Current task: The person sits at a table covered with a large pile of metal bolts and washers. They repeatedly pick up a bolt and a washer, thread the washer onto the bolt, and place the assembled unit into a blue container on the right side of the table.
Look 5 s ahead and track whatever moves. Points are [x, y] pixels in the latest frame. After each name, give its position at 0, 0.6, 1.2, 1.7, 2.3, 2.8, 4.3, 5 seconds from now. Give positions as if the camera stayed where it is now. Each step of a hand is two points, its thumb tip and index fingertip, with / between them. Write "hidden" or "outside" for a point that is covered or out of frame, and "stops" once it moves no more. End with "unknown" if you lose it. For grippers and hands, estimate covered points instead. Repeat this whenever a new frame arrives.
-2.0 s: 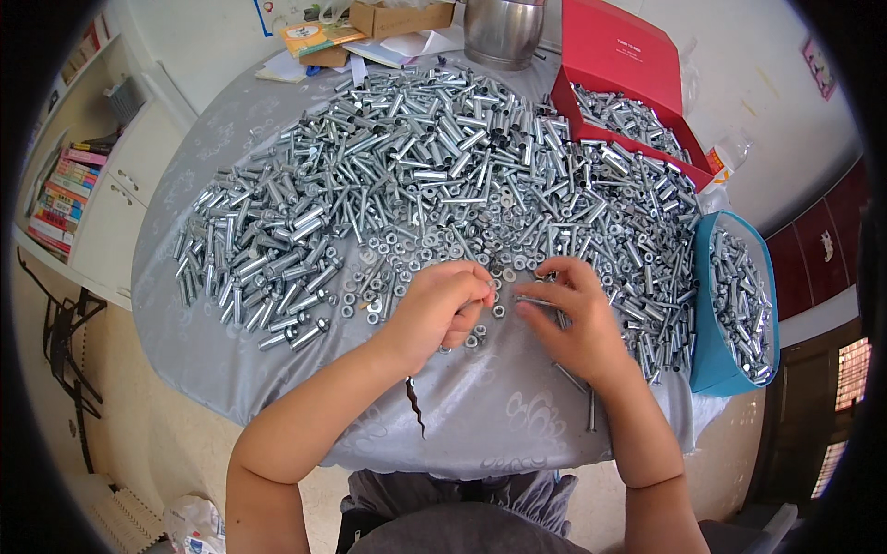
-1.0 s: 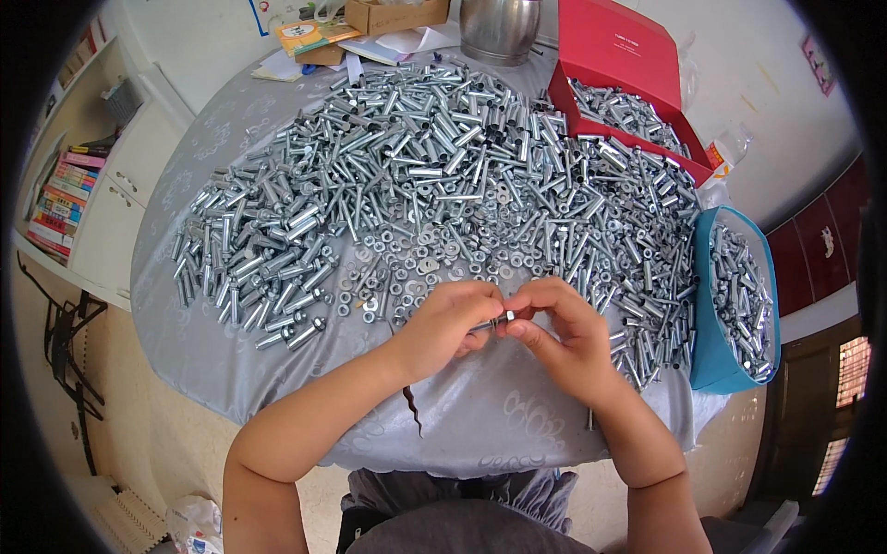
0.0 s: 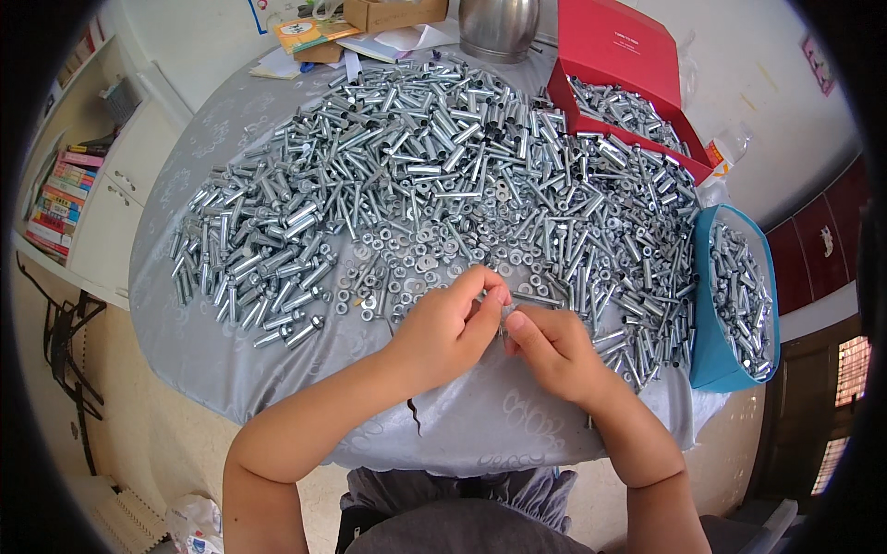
steel sleeve anchor bolt: [496, 321] [497, 329] [500, 332] hidden hidden hidden [497, 339] [499, 334]
small steel hex nut: [507, 317] [510, 328] [508, 332] hidden hidden hidden [506, 339] [508, 334]
right hand: [508, 329]/[513, 344] [508, 338]/[510, 349] [508, 341]/[508, 334] [504, 348]/[508, 338] [506, 343]/[516, 345] [506, 344]/[513, 348] stops

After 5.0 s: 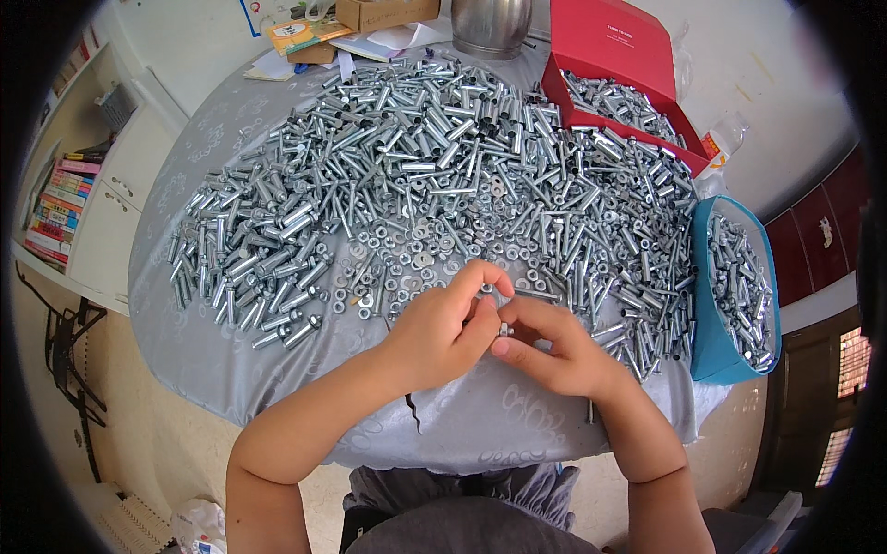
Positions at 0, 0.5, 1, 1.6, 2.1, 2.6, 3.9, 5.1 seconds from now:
steel sleeve anchor bolt: [496, 330] [498, 335] [499, 341] [501, 325] [504, 331] [326, 192] hidden hidden
small steel hex nut: [506, 330] hidden hidden [522, 326] [411, 240] [323, 171] hidden hidden
left hand: [484, 306]/[499, 297] [488, 312]/[505, 298] [487, 315]/[506, 295] [495, 296]/[489, 310] [494, 311]/[466, 322] [316, 192]/[335, 216] [442, 263]/[460, 237] [444, 248]/[436, 239]
right hand: [498, 343]/[505, 349] [498, 357]/[512, 364] [495, 355]/[508, 361] [511, 332]/[522, 344] [524, 313]/[529, 355] [555, 274]/[546, 295] [535, 281]/[532, 300] [525, 289]/[526, 296]

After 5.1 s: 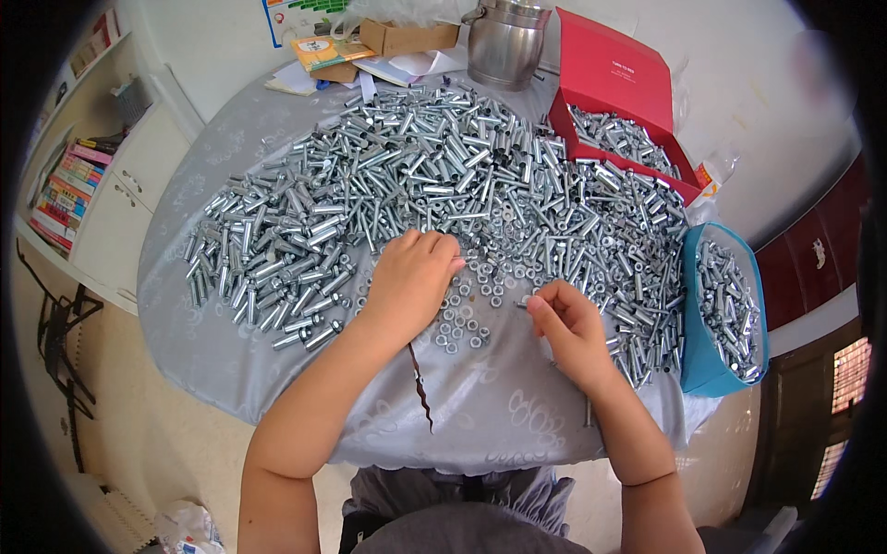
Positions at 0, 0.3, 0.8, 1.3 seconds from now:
right hand: [531, 305]/[531, 311] [515, 287]/[520, 271] [489, 180]/[526, 116] [465, 166]/[490, 102]

